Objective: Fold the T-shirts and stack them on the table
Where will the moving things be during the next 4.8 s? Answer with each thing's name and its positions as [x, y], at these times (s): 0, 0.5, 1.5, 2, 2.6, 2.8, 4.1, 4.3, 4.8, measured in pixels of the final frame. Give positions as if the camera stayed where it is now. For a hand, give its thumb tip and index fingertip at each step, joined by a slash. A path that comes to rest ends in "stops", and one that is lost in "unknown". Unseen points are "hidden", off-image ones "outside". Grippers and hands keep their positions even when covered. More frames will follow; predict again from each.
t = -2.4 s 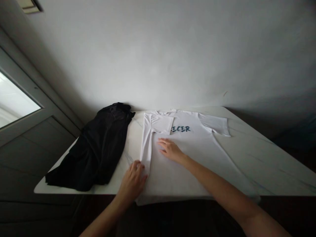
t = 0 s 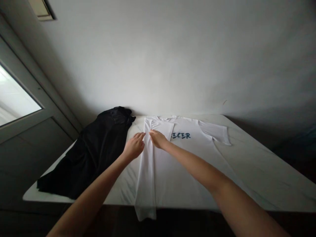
white T-shirt: [178, 158] [178, 158] [173, 149] [178, 156] stops
left hand: [141, 143]/[146, 136] [149, 125]/[151, 121] [147, 115]/[145, 116] [153, 133]/[152, 127] [157, 190]/[155, 170] [157, 195]/[155, 174] [153, 130]/[152, 124] [167, 130]/[166, 124] [196, 134]/[196, 131]
right hand: [151, 138]/[148, 135] [151, 125]/[152, 120] [183, 115]/[182, 114] [182, 138]/[183, 131] [152, 155]/[153, 145] [139, 145]/[144, 136] [151, 186]/[144, 175] [175, 151]/[176, 144] [212, 165]/[211, 154]

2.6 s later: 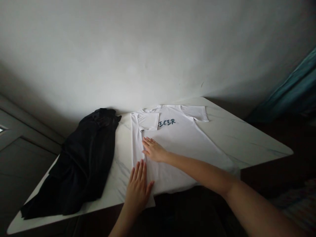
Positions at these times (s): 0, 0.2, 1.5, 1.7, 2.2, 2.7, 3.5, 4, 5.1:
white T-shirt: [168, 145] [168, 145] [168, 145] [168, 145] [168, 145] [170, 135] [173, 137] [165, 140] [164, 132]
left hand: [152, 181]/[147, 164] [153, 186]/[147, 168] [141, 126]/[138, 120] [153, 123]/[151, 117] [180, 121]/[180, 117] [209, 114]/[204, 110] [189, 100]/[188, 102] unknown
right hand: [143, 151]/[142, 141] [128, 144]/[133, 134] [145, 180]/[137, 171] [164, 141]/[163, 134] [197, 145]/[196, 135] [205, 142]/[203, 135] [214, 150]/[209, 148] [203, 154]/[191, 150] [180, 110]/[178, 111]

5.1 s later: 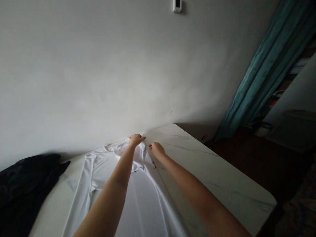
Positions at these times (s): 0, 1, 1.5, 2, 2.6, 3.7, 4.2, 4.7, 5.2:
white T-shirt: [126, 194] [124, 207] [123, 205] [123, 197] [123, 195] [118, 209] [115, 229] outside [116, 227]
left hand: [144, 137]/[141, 139] [120, 152]/[117, 153] [116, 145]/[115, 145] [116, 154]/[111, 150] [112, 152]/[116, 149] [117, 161]/[116, 156] [147, 204]/[151, 195] [166, 223]/[167, 214] outside
right hand: [151, 148]/[149, 148] [137, 170]/[134, 165] [132, 165]/[132, 164] [138, 137]/[135, 136] [138, 140]/[139, 138] [145, 168]/[147, 164] outside outside outside

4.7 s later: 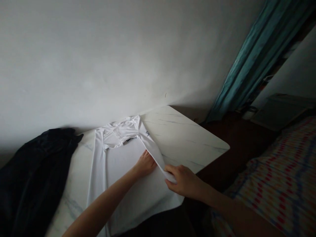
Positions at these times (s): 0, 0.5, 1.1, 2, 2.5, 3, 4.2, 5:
left hand: [158, 162]/[158, 159] [146, 169]/[151, 170] [122, 128]/[117, 127] [117, 128]/[117, 126] [139, 146]/[142, 138] [156, 185]/[163, 180] [173, 222]/[183, 204] [131, 135]/[134, 130]
right hand: [167, 180]/[165, 177] [157, 181]/[162, 182] [138, 135]/[138, 130] [137, 117]/[135, 118] [140, 144]/[141, 138] [161, 163]/[157, 158] [154, 156]/[151, 150] [134, 130]/[135, 126]

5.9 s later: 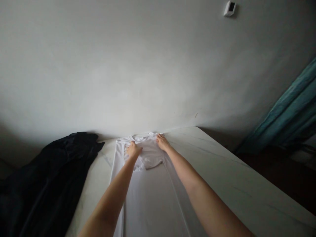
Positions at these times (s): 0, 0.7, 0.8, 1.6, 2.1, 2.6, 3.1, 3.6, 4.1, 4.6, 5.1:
left hand: [139, 148]/[135, 143] [139, 148]/[139, 142] [139, 149]/[138, 145] [157, 173]/[162, 162] [160, 171]/[164, 162] [133, 152]/[131, 145] [134, 154]/[133, 147] [140, 198]/[143, 180] outside/[135, 234] outside unknown
right hand: [157, 140]/[156, 136] [156, 140]/[157, 136] [156, 140]/[157, 136] [155, 140]/[157, 136] [155, 141]/[157, 136] [155, 142]/[157, 136] [151, 146]/[153, 139] [141, 182]/[139, 170] [185, 224]/[175, 197] outside [193, 192]/[187, 192]

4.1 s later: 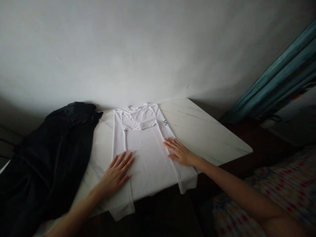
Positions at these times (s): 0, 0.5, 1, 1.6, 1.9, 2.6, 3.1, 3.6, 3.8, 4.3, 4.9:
white T-shirt: [146, 150] [146, 150] [142, 145] [141, 129] [140, 128] [137, 121] [137, 118] [137, 118] [137, 118] [137, 118] [138, 124]
left hand: [131, 176]/[135, 159] [112, 211]/[130, 202] unknown
right hand: [167, 154]/[162, 141] [191, 176]/[181, 176] [174, 134]/[170, 138] [153, 104]/[154, 107] [154, 102]/[155, 105] [145, 105]/[145, 103] [151, 109]/[152, 105] [145, 120]/[146, 116] [156, 121]/[158, 116] [150, 125]/[151, 119] [153, 104]/[156, 106]

